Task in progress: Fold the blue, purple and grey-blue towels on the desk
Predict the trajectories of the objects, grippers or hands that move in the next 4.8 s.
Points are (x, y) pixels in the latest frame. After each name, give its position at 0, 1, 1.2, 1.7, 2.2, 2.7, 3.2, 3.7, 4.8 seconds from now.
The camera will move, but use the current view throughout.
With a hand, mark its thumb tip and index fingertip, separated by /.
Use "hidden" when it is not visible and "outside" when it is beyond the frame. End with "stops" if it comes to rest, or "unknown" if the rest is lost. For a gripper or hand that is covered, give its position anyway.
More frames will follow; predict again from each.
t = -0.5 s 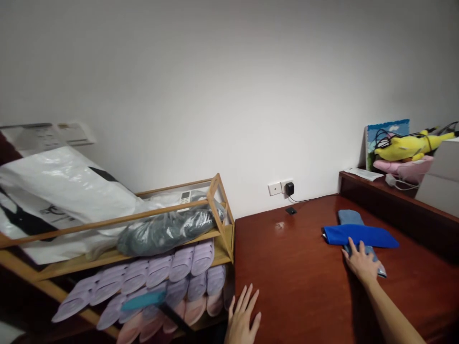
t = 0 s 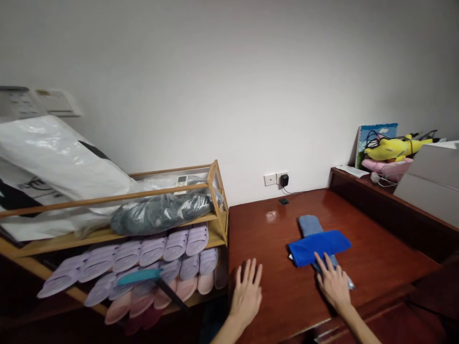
bright blue towel: (319, 247) (267, 283) (274, 282) (279, 298) (276, 295) (277, 300) (271, 305) (279, 298) (298, 287)
grey-blue towel: (319, 241) (347, 234) stops
left hand: (260, 290)/(265, 266) (243, 334)/(255, 302) (248, 323)/(263, 299) (243, 287)/(244, 276) outside/(272, 319) (270, 296)/(263, 274) (262, 294)/(260, 271) unknown
right hand: (322, 273)/(316, 253) (343, 249)/(341, 235) (311, 271)/(293, 251) (307, 268)/(298, 257) (290, 287)/(281, 275) unknown

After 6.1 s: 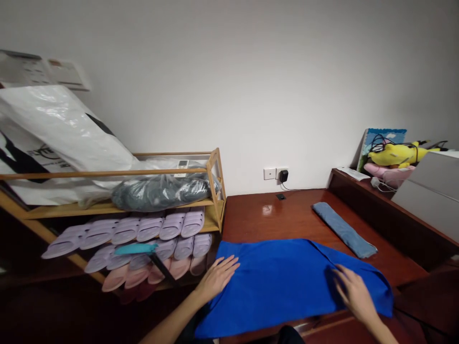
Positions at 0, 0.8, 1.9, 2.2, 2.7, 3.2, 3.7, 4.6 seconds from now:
bright blue towel: (290, 285) (294, 281) (295, 275) (297, 268) (295, 268) (292, 264) (290, 272) (290, 279)
left hand: (232, 274)/(242, 265) (226, 269)/(240, 261) (229, 270)/(240, 254) (230, 269)/(239, 253) (227, 271)/(240, 254) (240, 253)/(240, 239) (241, 252)/(237, 238) (237, 289)/(239, 266)
right hand: (339, 281)/(334, 269) (341, 245)/(344, 239) (339, 248)/(338, 238) (340, 242)/(344, 234) (334, 245)/(333, 238) (324, 238)/(327, 231) (309, 244)/(312, 236) (343, 303)/(340, 279)

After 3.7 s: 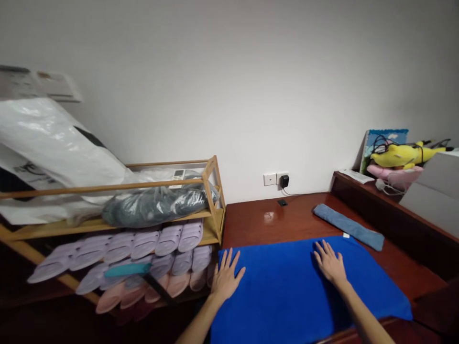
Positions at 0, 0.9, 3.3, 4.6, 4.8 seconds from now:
bright blue towel: (296, 287) (296, 297) (289, 286) (262, 289) (264, 295)
left hand: (241, 266)/(237, 250) (237, 311)/(239, 284) (277, 224)/(274, 228) (198, 230)/(201, 224) (194, 237)/(195, 235)
right hand: (314, 254)/(316, 245) (355, 323)/(351, 295) (345, 314)/(349, 334) (344, 241)/(340, 225) (352, 244)/(349, 230)

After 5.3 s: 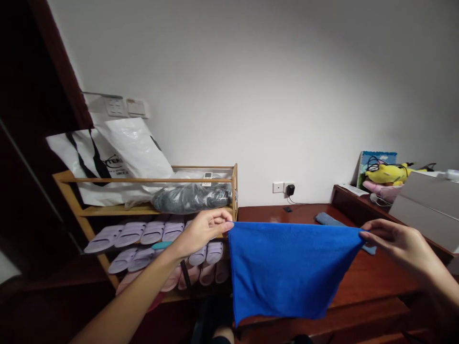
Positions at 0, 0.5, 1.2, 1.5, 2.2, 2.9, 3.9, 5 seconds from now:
bright blue towel: (288, 268) (286, 279) (276, 270) (277, 273) (277, 276) (274, 274) (273, 269) (278, 269)
left hand: (235, 223)/(231, 226) (244, 231)/(240, 235) (250, 231)/(248, 228) (250, 231)/(248, 229) (250, 230)/(248, 227) (257, 238)/(253, 230) (265, 246)/(263, 233) (263, 286)/(262, 267)
right hand: (360, 234)/(362, 231) (328, 231)/(331, 235) (299, 230)/(300, 233) (298, 230)/(299, 232) (299, 228)/(299, 230) (286, 238)/(290, 231) (276, 242)/(281, 233) (280, 285)/(282, 267)

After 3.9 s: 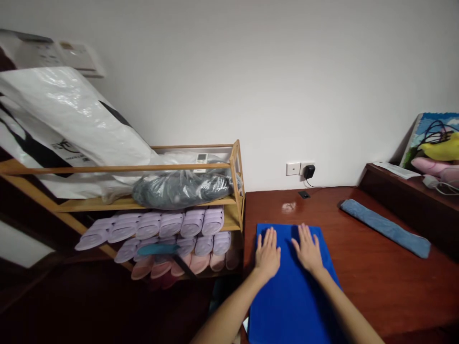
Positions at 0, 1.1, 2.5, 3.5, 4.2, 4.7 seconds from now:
bright blue towel: (292, 278) (299, 282) (292, 271) (285, 244) (274, 219) (274, 218)
left hand: (281, 248)/(277, 231) (281, 311)/(279, 281) (276, 320)/(275, 289) (280, 289)/(279, 266) (270, 246)/(268, 232) (270, 252)/(268, 237)
right hand: (295, 242)/(301, 229) (304, 306)/(304, 279) (319, 317)/(317, 291) (296, 287)/(299, 263) (281, 244)/(284, 230) (288, 251)/(293, 237)

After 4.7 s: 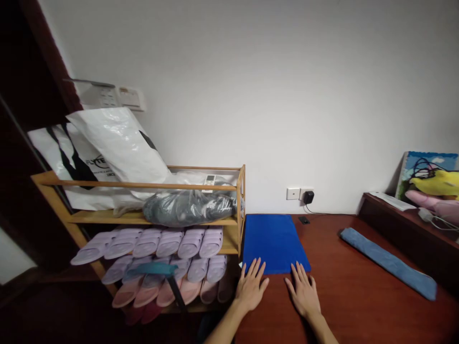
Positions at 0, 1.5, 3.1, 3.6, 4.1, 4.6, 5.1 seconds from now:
grey-blue towel: (387, 261) (378, 273) outside outside outside outside outside
left hand: (268, 279)/(267, 262) (267, 280)/(269, 264) outside/(326, 335) outside/(290, 322) outside/(311, 332) outside outside/(268, 337)
right hand: (287, 280)/(292, 265) (384, 288)/(387, 291) outside outside/(348, 333) outside outside/(344, 339) outside/(354, 327)

